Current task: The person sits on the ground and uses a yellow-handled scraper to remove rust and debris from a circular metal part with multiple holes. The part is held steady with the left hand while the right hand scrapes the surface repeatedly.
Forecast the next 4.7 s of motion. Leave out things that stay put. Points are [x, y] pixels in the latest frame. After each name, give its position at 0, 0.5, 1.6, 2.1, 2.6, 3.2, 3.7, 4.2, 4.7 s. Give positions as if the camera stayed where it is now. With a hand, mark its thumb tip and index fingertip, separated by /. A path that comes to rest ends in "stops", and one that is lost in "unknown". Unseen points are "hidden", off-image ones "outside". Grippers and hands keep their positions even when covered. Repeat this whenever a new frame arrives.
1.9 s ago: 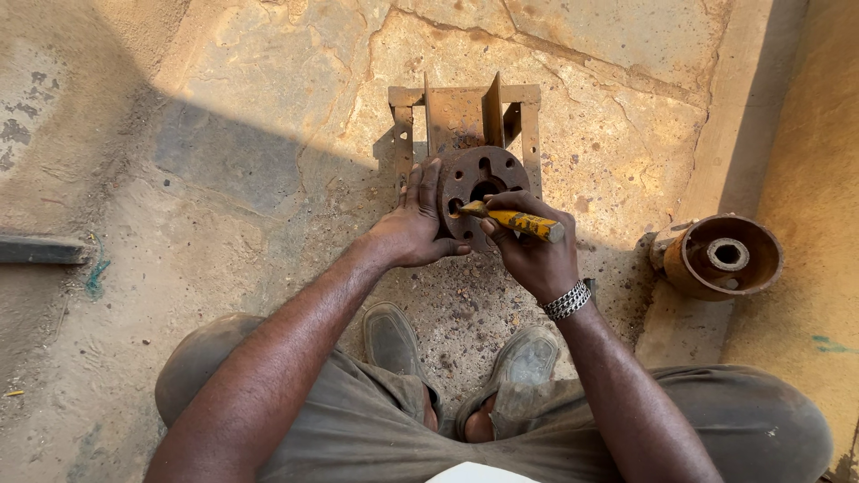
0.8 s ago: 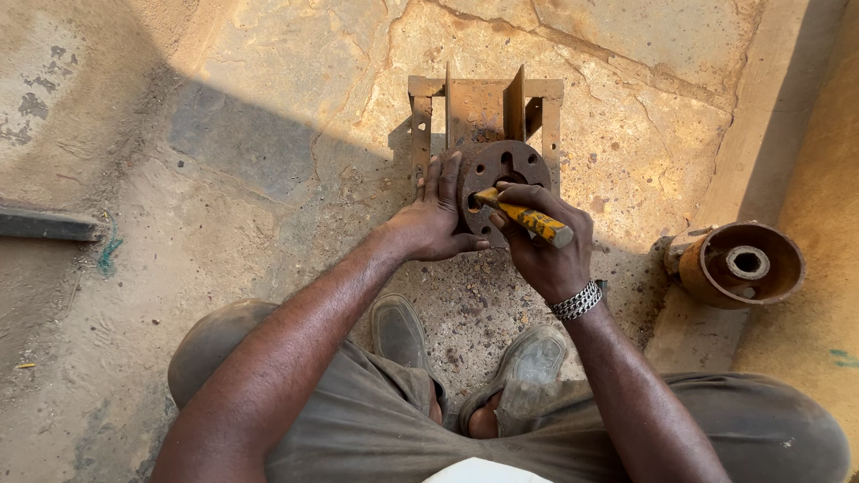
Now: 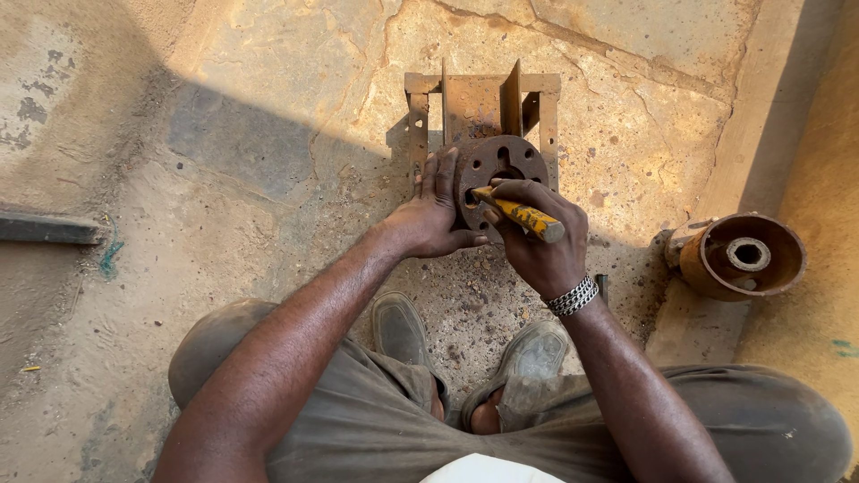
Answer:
yellow metal scraper: [519, 213] [556, 176] [517, 189] [526, 188] [543, 183] [531, 184] [525, 178] [514, 184] [527, 186]
left hand: [482, 239]/[448, 146] [483, 237]/[444, 143] [481, 239]/[449, 148] [480, 238]/[449, 148] [478, 240]/[462, 163] [482, 241]/[450, 147] [482, 240]/[446, 145] [478, 238]/[461, 156] [485, 237]/[446, 141]
right hand: [487, 208]/[496, 188] [538, 174]/[540, 163] [496, 188]/[506, 169] [493, 192]/[502, 168] [506, 183]/[519, 160] [513, 182]/[523, 165] [513, 179]/[536, 158] [501, 184]/[523, 165] [500, 185]/[520, 169]

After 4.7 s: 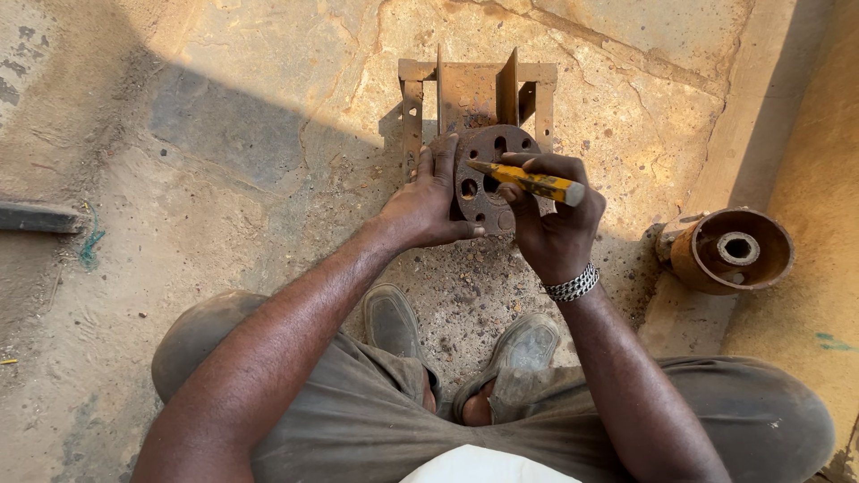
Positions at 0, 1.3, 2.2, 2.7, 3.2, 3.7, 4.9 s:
yellow metal scraper: [528, 181] [538, 176] [518, 172] [514, 163] [518, 161] [525, 163] [527, 163]
right hand: [500, 180]/[521, 164] [503, 177]/[518, 158] [498, 172]/[510, 155] [499, 167]/[511, 148] [503, 160]/[518, 142] stops

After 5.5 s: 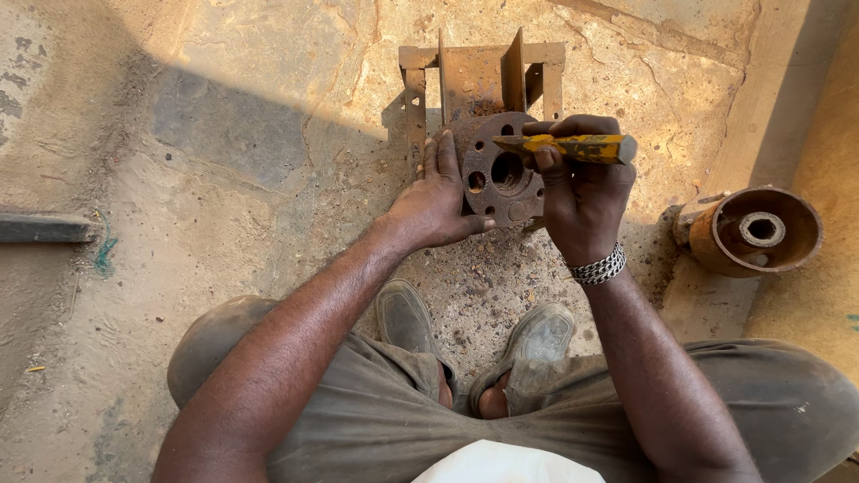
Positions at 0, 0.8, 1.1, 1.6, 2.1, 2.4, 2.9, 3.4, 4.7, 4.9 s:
yellow metal scraper: [566, 146] [565, 148] [568, 148] [559, 146] [551, 152] [553, 154] [540, 159] [606, 134] [543, 158] [545, 150]
left hand: [489, 225]/[444, 134] [487, 227]/[442, 135] [489, 225]/[442, 132] [487, 224]/[438, 129] [490, 223]/[441, 131] [487, 223]/[439, 130] [492, 223]/[444, 129] [474, 236]/[434, 117] [480, 186]/[465, 150] [478, 189]/[460, 151]
right hand: [533, 146]/[550, 129] [536, 147]/[553, 134] [536, 147]/[554, 131] [529, 150]/[545, 133] [529, 154]/[539, 138] [525, 155]/[539, 139] [519, 157]/[530, 143] [654, 134]/[605, 121] [509, 156]/[522, 140] [512, 149]/[529, 132]

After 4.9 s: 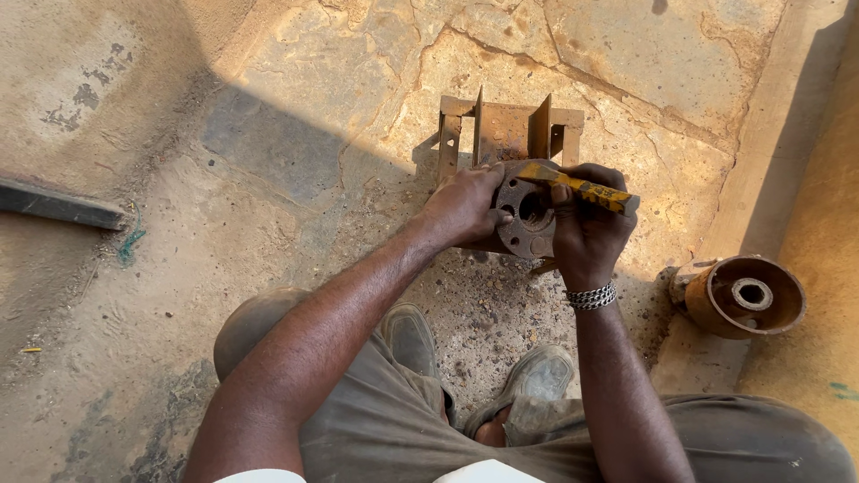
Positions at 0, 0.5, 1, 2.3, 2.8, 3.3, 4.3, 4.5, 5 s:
yellow metal scraper: [580, 188] [572, 190] [562, 195] [562, 211] [576, 205] [566, 208] [553, 214] [555, 212] [574, 207]
left hand: [506, 224]/[493, 190] [504, 223]/[491, 196] [504, 223]/[491, 196] [498, 228]/[493, 172] [499, 226]/[488, 179] [496, 228]/[490, 171] stops
right hand: [551, 185]/[567, 172] [550, 187]/[563, 175] [543, 192]/[555, 182] [538, 206]/[556, 195] [551, 199]/[567, 190] [541, 205]/[557, 194] [537, 206]/[553, 197] [536, 207]/[553, 198] [543, 206]/[561, 196]

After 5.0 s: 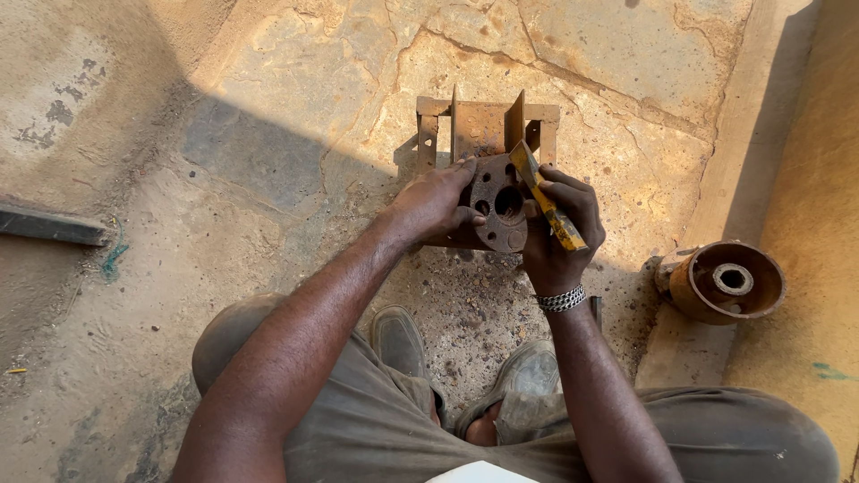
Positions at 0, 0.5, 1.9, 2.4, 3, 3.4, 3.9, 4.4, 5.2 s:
yellow metal scraper: [548, 199] [537, 204] [540, 192] [528, 184] [535, 174] [551, 177] [545, 176] stops
left hand: [473, 221]/[468, 167] [476, 224]/[464, 175] [469, 217]/[466, 165] [473, 220]/[468, 178] [476, 218]/[468, 184] [471, 213]/[468, 176] [468, 210]/[466, 185] [471, 210]/[468, 177] [471, 210]/[467, 177]
right hand: [518, 199]/[534, 188] [512, 203]/[527, 189] [518, 189]/[530, 170] [515, 182]/[532, 168] [517, 176]/[533, 163] [515, 170]/[532, 155] [512, 168]/[524, 155] [514, 171]/[523, 160] [519, 171]/[530, 161]

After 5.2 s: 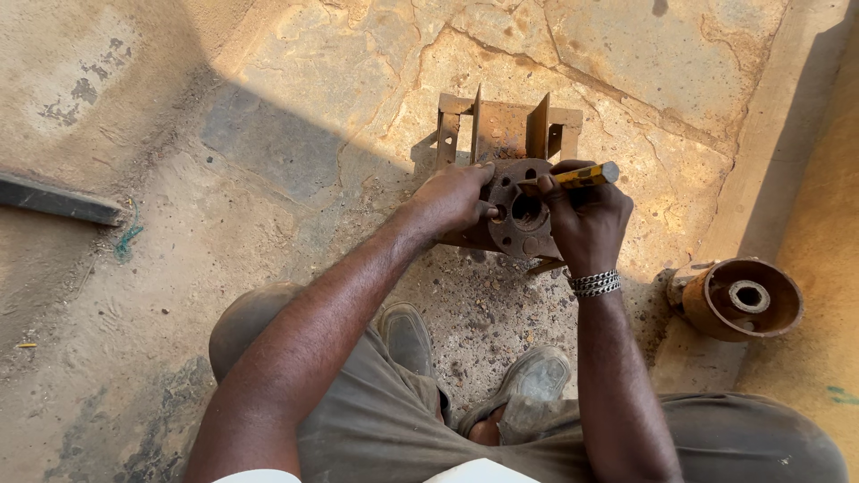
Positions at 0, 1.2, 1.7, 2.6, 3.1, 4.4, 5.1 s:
yellow metal scraper: [570, 178] [586, 188] [576, 177] [568, 176] [580, 182] [588, 177] [576, 172]
left hand: [491, 212]/[489, 180] [485, 212]/[492, 163] [480, 212]/[491, 163] [489, 216]/[495, 168] [482, 212]/[495, 162] [469, 203]/[493, 159] [483, 209]/[494, 164]
right hand: [546, 176]/[557, 167] [551, 177]/[562, 172] [546, 174]/[555, 165] [544, 168]/[554, 161] [539, 172]/[551, 165] [545, 167]/[556, 160] [554, 173]/[584, 144]

